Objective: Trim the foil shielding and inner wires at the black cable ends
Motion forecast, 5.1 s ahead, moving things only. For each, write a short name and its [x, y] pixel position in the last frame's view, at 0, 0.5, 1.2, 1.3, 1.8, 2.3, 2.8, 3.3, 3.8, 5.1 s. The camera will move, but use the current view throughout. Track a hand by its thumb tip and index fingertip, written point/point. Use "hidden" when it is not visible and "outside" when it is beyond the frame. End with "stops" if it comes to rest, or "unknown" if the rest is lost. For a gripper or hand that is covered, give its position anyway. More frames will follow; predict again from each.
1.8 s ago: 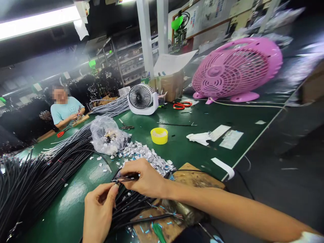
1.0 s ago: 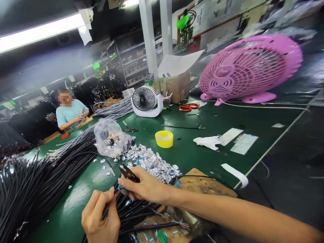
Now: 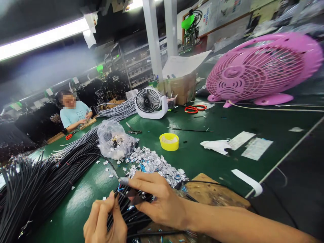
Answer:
black thread snips: [140, 196] [143, 185] [144, 191] [144, 191] [146, 191] [143, 187] [144, 190] [144, 190] [146, 190] [139, 182]
black cable with stripped end: [113, 200] [113, 200] [114, 200] [115, 200] [114, 196] [115, 196] [115, 200] [117, 202] [118, 200] [114, 211]
left hand: [113, 196]/[117, 200] [109, 201]/[116, 202] [113, 201]/[118, 201] [114, 201]/[118, 202] [117, 198]/[121, 199] [119, 196]/[122, 208] [114, 200]/[119, 204] [110, 202]/[118, 202] [115, 202]/[120, 203] [126, 200]/[132, 212]
right hand: [132, 194]/[126, 196] [128, 192]/[120, 190] [124, 190]/[126, 201] [124, 189]/[126, 202] [127, 187]/[126, 195] [125, 185]/[128, 194] [126, 191]/[128, 204] [127, 190]/[129, 203] [124, 187]/[131, 202] [124, 192]/[138, 200]

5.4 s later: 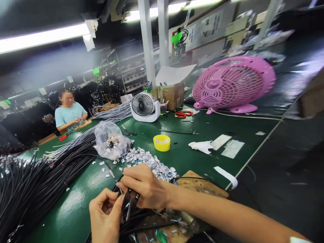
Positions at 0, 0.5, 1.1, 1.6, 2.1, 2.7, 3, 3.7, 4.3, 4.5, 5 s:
black thread snips: [133, 198] [135, 176] [133, 189] [141, 157] [136, 186] [136, 184] [141, 173] [137, 186] [154, 163] [143, 175] [143, 182]
black cable with stripped end: [116, 196] [118, 199] [118, 199] [122, 201] [120, 198] [120, 196] [123, 197] [122, 201] [119, 194] [119, 195] [122, 195]
left hand: [124, 191]/[121, 209] [129, 194]/[126, 205] [125, 192]/[128, 207] [125, 192]/[125, 206] [125, 191]/[129, 202] [124, 191]/[127, 202] [127, 191]/[130, 202] [129, 194]/[129, 210] [124, 191]/[127, 207] [123, 192]/[125, 206] [126, 192]/[129, 199]
right hand: [120, 184]/[131, 195] [119, 181]/[133, 190] [127, 185]/[133, 191] [129, 162]/[141, 171] [131, 184]/[131, 186] [126, 183]/[138, 190] [126, 180]/[140, 188] [129, 180]/[138, 192] [135, 159]/[144, 174] [128, 174]/[134, 184] [134, 184]/[133, 186]

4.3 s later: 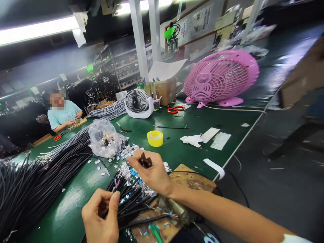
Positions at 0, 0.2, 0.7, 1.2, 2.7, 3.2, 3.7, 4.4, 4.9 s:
black thread snips: [145, 161] [135, 173] [135, 180] [127, 175] [135, 186] [135, 187] [135, 188] [137, 183] [142, 188]
left hand: [117, 190]/[120, 207] [116, 191]/[118, 205] [119, 191]/[122, 198] [120, 193]/[126, 198] [116, 190]/[122, 198] [116, 189]/[123, 197] stops
right hand: [127, 158]/[137, 172] [120, 173]/[127, 183] [127, 183]/[126, 185] [124, 185]/[131, 189] [124, 188]/[124, 193] [126, 188]/[124, 192] [127, 190]/[125, 193] [122, 190]/[121, 188] [126, 188]/[126, 191]

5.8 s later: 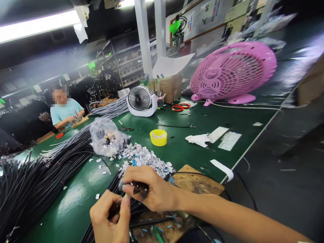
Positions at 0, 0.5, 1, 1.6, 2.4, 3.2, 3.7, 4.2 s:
black thread snips: [141, 189] [140, 188] [139, 182] [138, 185] [138, 182] [141, 193] [138, 185] [142, 192]
black cable with stripped end: [119, 202] [114, 201] [118, 199] [114, 195] [113, 195] [116, 195] [114, 196] [114, 198]
left hand: [126, 196]/[126, 215] [119, 193]/[127, 209] [123, 194]/[130, 199] [116, 190]/[123, 196] [114, 193]/[122, 198] [118, 193]/[122, 196] [116, 193]/[123, 199] [117, 194]/[128, 209]
right hand: [126, 188]/[128, 193] [126, 191]/[130, 199] [124, 185]/[132, 192] [126, 186]/[128, 191] [126, 186]/[129, 193] [129, 190]/[128, 191] [123, 189]/[125, 193] [125, 194]/[129, 200]

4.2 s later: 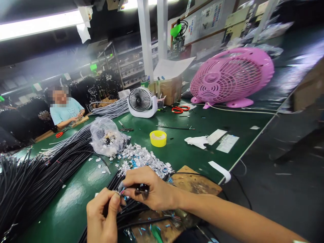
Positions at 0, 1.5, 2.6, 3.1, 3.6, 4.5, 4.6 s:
black thread snips: [142, 190] [135, 182] [138, 183] stops
left hand: [117, 192]/[127, 207] [109, 195]/[115, 189] [110, 194]/[115, 187] [111, 195]/[113, 186] [112, 190]/[121, 203] [114, 190]/[118, 193] [114, 191]/[117, 191]
right hand: [125, 192]/[129, 198] [121, 182]/[120, 189] [121, 186]/[119, 192] [121, 184]/[123, 193] stops

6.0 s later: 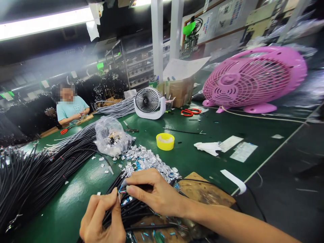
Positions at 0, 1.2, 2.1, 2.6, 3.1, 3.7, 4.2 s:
black thread snips: [145, 188] [146, 187] [144, 189] [158, 150] [141, 183] [145, 185] [144, 173]
black cable with stripped end: [116, 196] [115, 195] [123, 197] [121, 198] [121, 198] [124, 197] [125, 201]
left hand: [115, 195]/[121, 197] [116, 192]/[125, 204] [128, 193]/[132, 211] [130, 195]/[126, 207] [124, 193]/[129, 206] [131, 194]/[133, 209] [130, 198]/[129, 211]
right hand: [126, 188]/[132, 202] [126, 183]/[136, 199] [126, 193]/[140, 200] [137, 158]/[148, 167] [124, 184]/[138, 196] [129, 191]/[144, 202] [131, 180]/[145, 187]

